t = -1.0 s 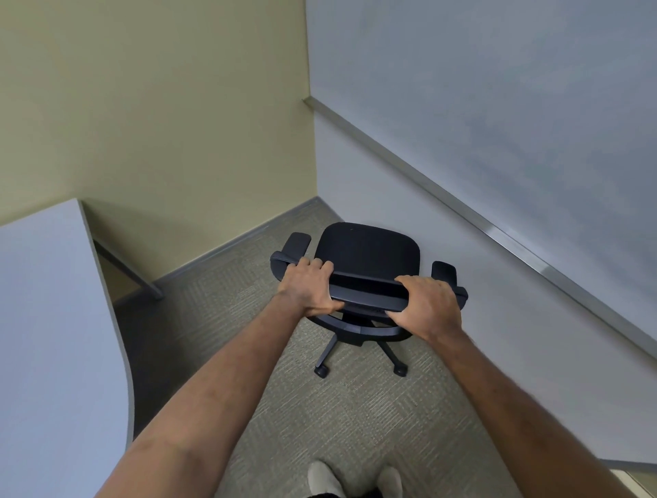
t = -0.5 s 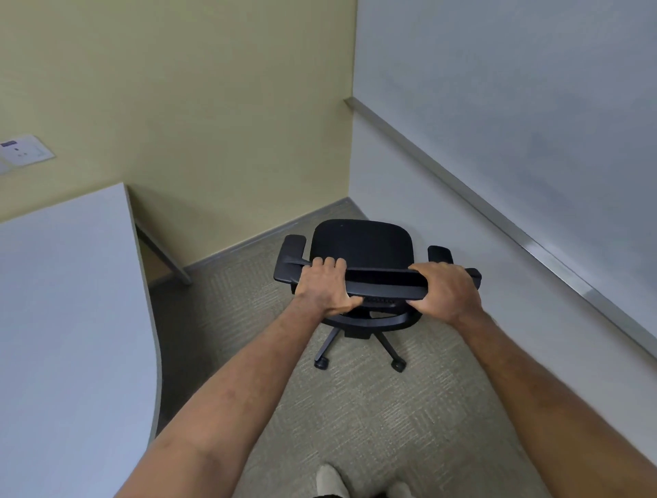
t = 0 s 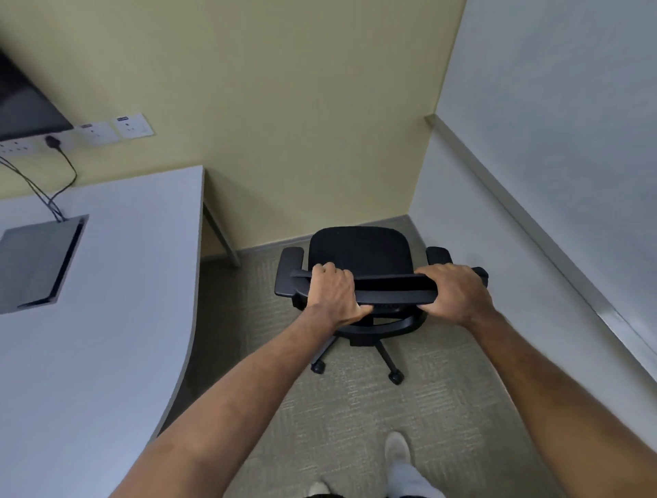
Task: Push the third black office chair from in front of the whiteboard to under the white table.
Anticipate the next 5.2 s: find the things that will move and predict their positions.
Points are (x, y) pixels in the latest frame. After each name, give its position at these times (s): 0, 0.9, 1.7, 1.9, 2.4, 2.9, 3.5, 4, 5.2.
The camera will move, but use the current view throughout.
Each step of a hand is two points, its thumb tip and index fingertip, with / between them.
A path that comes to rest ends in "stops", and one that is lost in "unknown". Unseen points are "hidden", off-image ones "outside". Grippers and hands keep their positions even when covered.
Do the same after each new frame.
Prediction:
black wheeled office chair: (370, 286) (320, 251) (257, 239) (247, 233) (221, 210) (205, 200) (204, 192) (204, 186) (205, 184)
left hand: (370, 305)/(336, 290) (323, 268)/(295, 254) (265, 252)/(238, 249) (258, 244)/(229, 246) (236, 219)/(208, 223) (220, 203)/(195, 213) (220, 192)/(197, 202) (220, 184)/(196, 194) (222, 183)/(195, 193)
right hand: (415, 296)/(424, 290) (378, 238)/(356, 224) (306, 200)/(283, 192) (290, 192)/(267, 185) (244, 178)/(225, 174) (222, 166)/(201, 166) (223, 159)/(203, 158) (223, 152)/(203, 151) (223, 162)/(198, 147)

